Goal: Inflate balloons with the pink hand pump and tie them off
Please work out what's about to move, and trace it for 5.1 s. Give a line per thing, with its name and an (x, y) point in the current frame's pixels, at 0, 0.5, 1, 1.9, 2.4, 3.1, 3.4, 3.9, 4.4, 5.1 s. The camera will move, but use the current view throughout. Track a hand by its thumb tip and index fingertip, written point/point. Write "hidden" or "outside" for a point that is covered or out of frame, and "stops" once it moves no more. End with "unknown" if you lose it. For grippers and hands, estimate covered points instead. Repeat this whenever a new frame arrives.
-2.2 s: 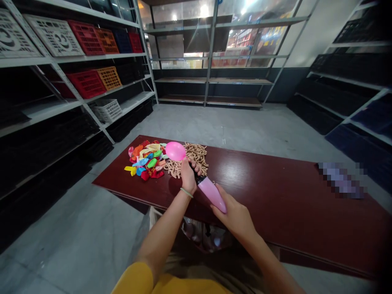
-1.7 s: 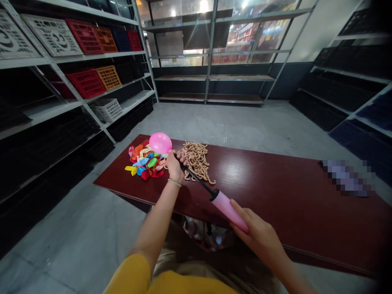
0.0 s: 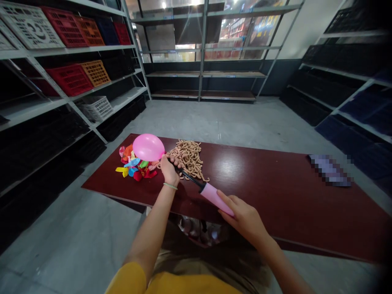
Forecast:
pink balloon: (148, 148) (159, 150) (140, 147) (138, 146) (153, 145) (142, 146) (162, 143) (150, 140) (160, 138) (149, 142)
pink hand pump: (213, 196) (205, 191) (216, 200) (215, 199) (204, 190) (221, 200) (208, 189) (226, 202) (208, 188) (224, 200)
left hand: (168, 154)/(169, 157) (178, 160)/(179, 164) (164, 153)/(164, 157) (165, 152)/(166, 156) (175, 157)/(176, 162) (168, 154)/(168, 157) (184, 156)/(185, 161) (175, 152)/(177, 157) (183, 155)/(186, 160) (173, 150)/(174, 155)
right hand: (223, 209)/(218, 192) (214, 203)/(213, 183) (225, 212)/(224, 195) (225, 211)/(224, 195) (212, 202)/(213, 188) (231, 212)/(231, 198) (216, 202)/(217, 189) (236, 216)/(235, 200) (216, 201)/(217, 187) (233, 212)/(232, 197)

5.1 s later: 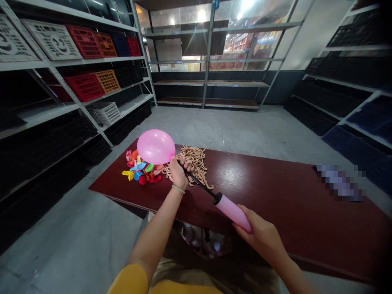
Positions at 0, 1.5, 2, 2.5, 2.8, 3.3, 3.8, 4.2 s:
pink balloon: (156, 147) (165, 149) (163, 150) (169, 145) (158, 141) (191, 140) (196, 145) (199, 144)
pink hand pump: (228, 208) (215, 199) (221, 202) (217, 197) (241, 203) (258, 187) (258, 188) (265, 193)
left hand: (178, 155)/(180, 160) (187, 162)/(189, 167) (186, 161)/(189, 167) (192, 162)/(195, 166) (184, 155)/(186, 160) (198, 166)/(199, 173) (200, 172)/(201, 179) (204, 172)/(203, 178)
right hand: (238, 221)/(236, 205) (224, 215)/(225, 199) (229, 215)/(229, 200) (223, 213)/(224, 197) (247, 218)/(251, 202) (266, 199)/(270, 187) (261, 199)/(267, 185) (245, 188)/(239, 175)

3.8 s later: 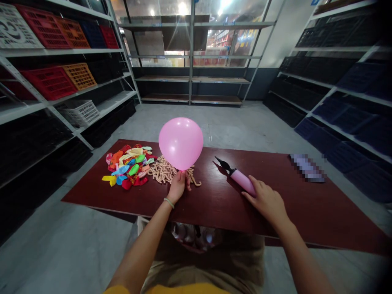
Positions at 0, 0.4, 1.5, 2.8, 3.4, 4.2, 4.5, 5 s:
pink balloon: (181, 143) (183, 142) (213, 171) (182, 234) (177, 230) (214, 207) (208, 223) (215, 210)
tan balloon tie: hidden hidden hidden hidden hidden (209, 149) (202, 166) (201, 166)
left hand: (187, 170)/(188, 177) (190, 170)/(190, 176) (188, 173)/(184, 182) (171, 172)/(172, 175) (168, 171)/(169, 174) (204, 161)/(205, 164) (203, 161)/(203, 165) (203, 162)/(202, 166)
right hand: (245, 190)/(250, 176) (229, 182)/(224, 170) (192, 172)/(193, 175) (197, 155)/(192, 155) (189, 160)/(187, 162) (215, 150)/(209, 151) (205, 167)/(201, 166) (210, 164)/(207, 163)

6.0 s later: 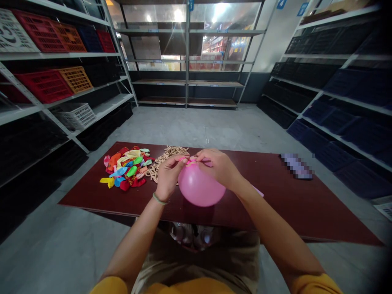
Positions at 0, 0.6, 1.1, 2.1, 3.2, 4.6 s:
pink balloon: (202, 183) (191, 158) (189, 159) (196, 162) (206, 166) (206, 166)
tan balloon tie: (193, 162) (194, 171) (194, 174) (191, 176) (190, 178) (192, 173)
left hand: (187, 161)/(189, 159) (192, 177)/(194, 177) (189, 175)/(189, 176) (188, 176)/(190, 174) (190, 179)/(190, 181) (196, 181)/(196, 180)
right hand: (199, 162)/(197, 164) (200, 169)/(196, 170) (201, 173)/(197, 172) (199, 173)/(193, 175) (195, 181)/(193, 178) (200, 177)/(196, 175)

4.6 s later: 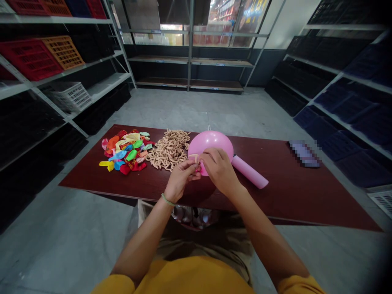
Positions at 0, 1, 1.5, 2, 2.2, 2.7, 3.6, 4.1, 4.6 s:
tan balloon tie: (195, 158) (199, 164) (194, 159) (190, 162) (190, 164) (186, 164) (183, 162) stops
left hand: (199, 165)/(200, 165) (206, 169)/(207, 169) (204, 163)/(201, 166) (200, 166)/(197, 165) (199, 166)/(196, 165) (199, 166)/(193, 163) (194, 162)/(192, 163) (195, 162)/(193, 159) (190, 159)/(187, 156)
right hand: (204, 161)/(199, 160) (202, 161)/(201, 162) (205, 164)/(203, 160) (208, 170)/(205, 170) (207, 171)/(204, 170) (200, 164)/(199, 164) (200, 160)/(199, 161) (197, 161)/(197, 163) (198, 162)/(198, 165)

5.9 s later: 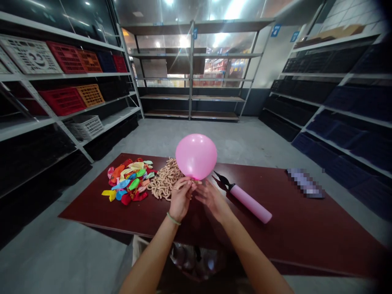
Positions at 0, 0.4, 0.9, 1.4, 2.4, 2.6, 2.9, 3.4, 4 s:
pink balloon: (196, 156) (202, 155) (203, 143) hidden hidden hidden hidden hidden hidden
tan balloon tie: (187, 181) (190, 183) (196, 165) hidden hidden hidden hidden hidden hidden
green uninflated balloon: (134, 185) (134, 185) (134, 185) (134, 185) (135, 182) (136, 177) (176, 181) (198, 187) (198, 190)
left hand: (191, 182)/(188, 179) (197, 183)/(196, 180) (187, 170)/(182, 162) (154, 187)/(156, 184) (137, 184)/(137, 184) (143, 178)/(141, 179) (175, 177)/(175, 178) (200, 189)/(199, 189) (199, 193)/(202, 195)
right hand: (205, 181)/(205, 177) (208, 170)/(209, 163) (202, 151)/(215, 147) unknown

